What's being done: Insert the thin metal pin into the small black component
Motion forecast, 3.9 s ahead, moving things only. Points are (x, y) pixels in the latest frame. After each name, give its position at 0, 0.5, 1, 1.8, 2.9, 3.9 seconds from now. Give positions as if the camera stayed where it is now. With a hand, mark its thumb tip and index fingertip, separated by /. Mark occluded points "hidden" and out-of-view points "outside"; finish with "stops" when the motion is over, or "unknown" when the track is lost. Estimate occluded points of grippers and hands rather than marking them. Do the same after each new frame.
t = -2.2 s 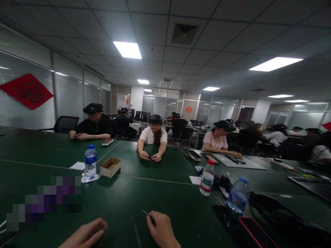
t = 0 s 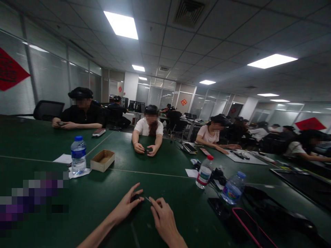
thin metal pin tool with black handle: (150, 201) (149, 204) (148, 202) (148, 203) (147, 208) (146, 211)
small black component: (136, 198) (138, 199) (137, 197) (140, 199) (138, 203) (137, 205)
left hand: (140, 199)/(140, 184) (141, 199)/(142, 192) (139, 194)/(143, 190) (140, 193)/(143, 199) (140, 195)/(141, 202) (141, 198)/(141, 205)
right hand: (153, 208)/(150, 198) (152, 209)/(149, 204) (152, 207)/(148, 201) (151, 209)/(148, 202) (151, 212)/(148, 210) (150, 214)/(148, 215)

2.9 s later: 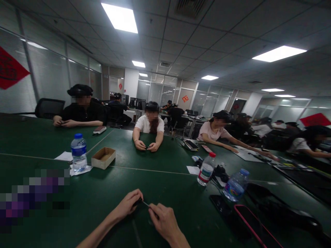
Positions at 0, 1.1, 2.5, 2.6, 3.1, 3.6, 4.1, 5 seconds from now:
small black component: (139, 200) (138, 203) (137, 196) (137, 196) (139, 194) (139, 195) (141, 198) (142, 202)
left hand: (141, 193)/(142, 199) (142, 195)/(142, 203) (138, 190)/(141, 196) (138, 190)/(140, 196) (141, 194)/(142, 190) (142, 196)/(142, 191) (142, 205)/(145, 191) (140, 208)/(147, 197)
right hand: (152, 209)/(149, 207) (151, 212)/(149, 213) (153, 209)/(150, 210) (153, 209)/(151, 211) (155, 204)/(152, 203) (155, 205)/(152, 206) (154, 205)/(152, 205) (156, 210)/(154, 212)

